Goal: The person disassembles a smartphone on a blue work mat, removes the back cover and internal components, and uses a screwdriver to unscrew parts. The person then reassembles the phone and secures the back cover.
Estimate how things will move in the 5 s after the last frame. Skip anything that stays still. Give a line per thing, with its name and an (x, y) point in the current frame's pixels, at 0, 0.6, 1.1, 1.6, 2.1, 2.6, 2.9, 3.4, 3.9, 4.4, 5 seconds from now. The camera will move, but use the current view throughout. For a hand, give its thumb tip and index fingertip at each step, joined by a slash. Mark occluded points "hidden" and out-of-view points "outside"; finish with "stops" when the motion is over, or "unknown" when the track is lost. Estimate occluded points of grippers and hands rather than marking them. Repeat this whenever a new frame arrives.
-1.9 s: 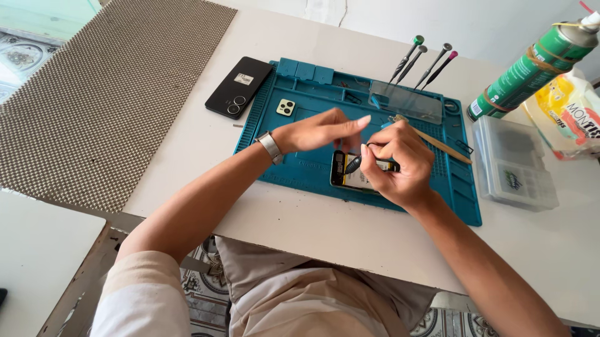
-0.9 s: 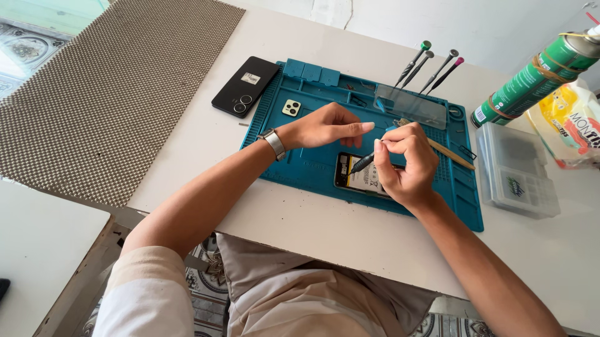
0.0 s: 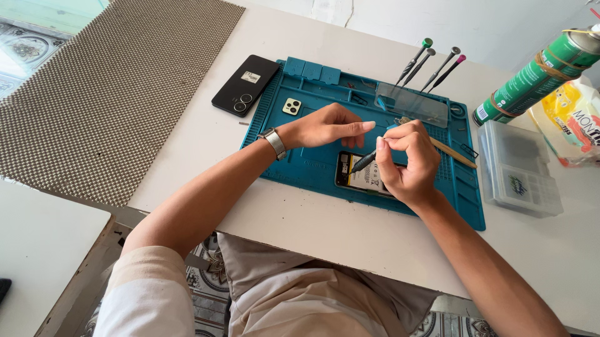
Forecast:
black precision screwdriver: (367, 160) (369, 158) (390, 132) (386, 134) (356, 163) (352, 165) stops
left hand: (370, 128)/(356, 147) (371, 127)/(356, 147) (367, 149)/(375, 136) (360, 144)/(360, 139) (356, 139)/(352, 134) (368, 136)/(362, 135) (370, 130)/(356, 160) (363, 105)/(361, 145) (369, 119)/(333, 149) (368, 123)/(332, 146) (365, 114)/(340, 151)
right hand: (379, 138)/(391, 148) (385, 135)/(398, 145) (403, 122)/(415, 125) (399, 126)/(413, 130) (368, 147)/(380, 149) (356, 155)/(375, 160) (363, 149)/(374, 160) (368, 151)/(376, 162) (364, 153)/(373, 159) (358, 158)/(369, 164) (362, 153)/(370, 158)

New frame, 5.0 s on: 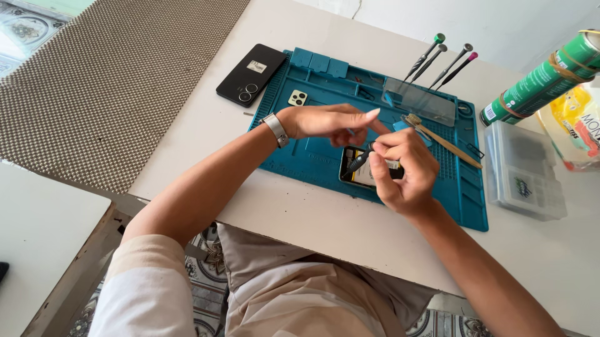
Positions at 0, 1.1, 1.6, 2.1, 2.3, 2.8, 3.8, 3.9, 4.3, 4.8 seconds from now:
black precision screwdriver: (358, 161) (369, 155) (361, 157) (355, 159) (357, 156) (365, 145) (398, 125) (399, 125) (438, 107) (426, 98)
left hand: (377, 109)/(348, 146) (376, 112)/(362, 143) (378, 118)/(361, 148) (377, 108)/(345, 146) (373, 113)/(363, 151) (375, 116)/(340, 141) (366, 146)/(368, 142) (366, 144)/(366, 141) (368, 123)/(364, 122) (396, 141)/(387, 126)
right hand: (372, 150)/(380, 155) (377, 142)/(395, 141) (366, 147)/(384, 143) (364, 155)/(373, 151) (358, 159)/(370, 153) (358, 151)/(379, 141) (399, 123)/(428, 115) (400, 122)/(429, 113) (436, 100)/(461, 91) (433, 92)/(459, 86)

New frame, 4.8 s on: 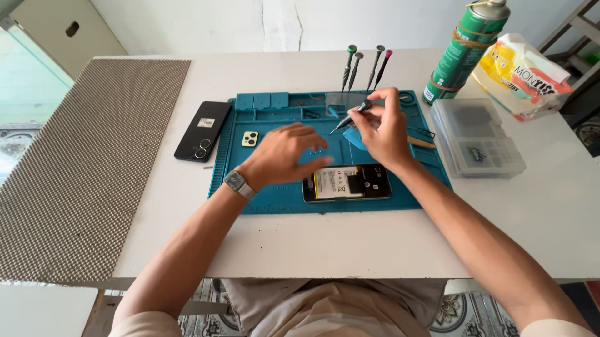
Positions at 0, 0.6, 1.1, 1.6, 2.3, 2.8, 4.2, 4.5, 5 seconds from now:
black precision screwdriver: (350, 118) (336, 138) (347, 157) (347, 150) (340, 140) (372, 114) hidden hidden hidden
opened smartphone with exposed battery: (347, 183) (347, 183) (347, 183) (347, 183) (347, 183) (347, 183) (315, 145) (321, 146) (326, 152)
left hand: (329, 161)/(322, 150) (302, 137)/(299, 146) (304, 141)/(300, 145) (305, 143)/(300, 146) (314, 143)/(313, 140) (342, 214)/(342, 163) (308, 126)/(329, 141) (315, 132)/(329, 145) (320, 134)/(329, 147)
right hand: (353, 112)/(371, 101) (341, 134)/(343, 133) (355, 154)/(349, 152) (354, 146)/(350, 145) (345, 140)/(342, 136) (380, 108)/(379, 107) (360, 158)/(383, 160) (363, 160)/(375, 160) (356, 134)/(366, 129)

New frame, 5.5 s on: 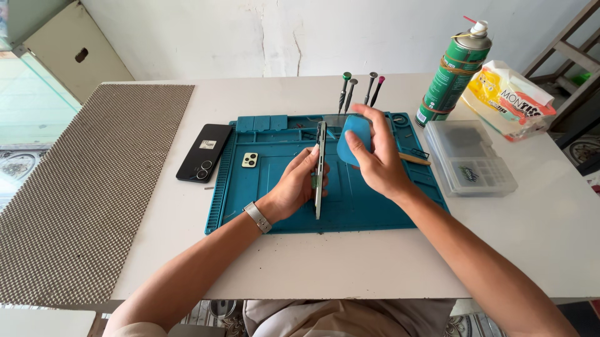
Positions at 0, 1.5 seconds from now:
right hand: (351, 136)/(352, 115) (357, 127)/(373, 117)

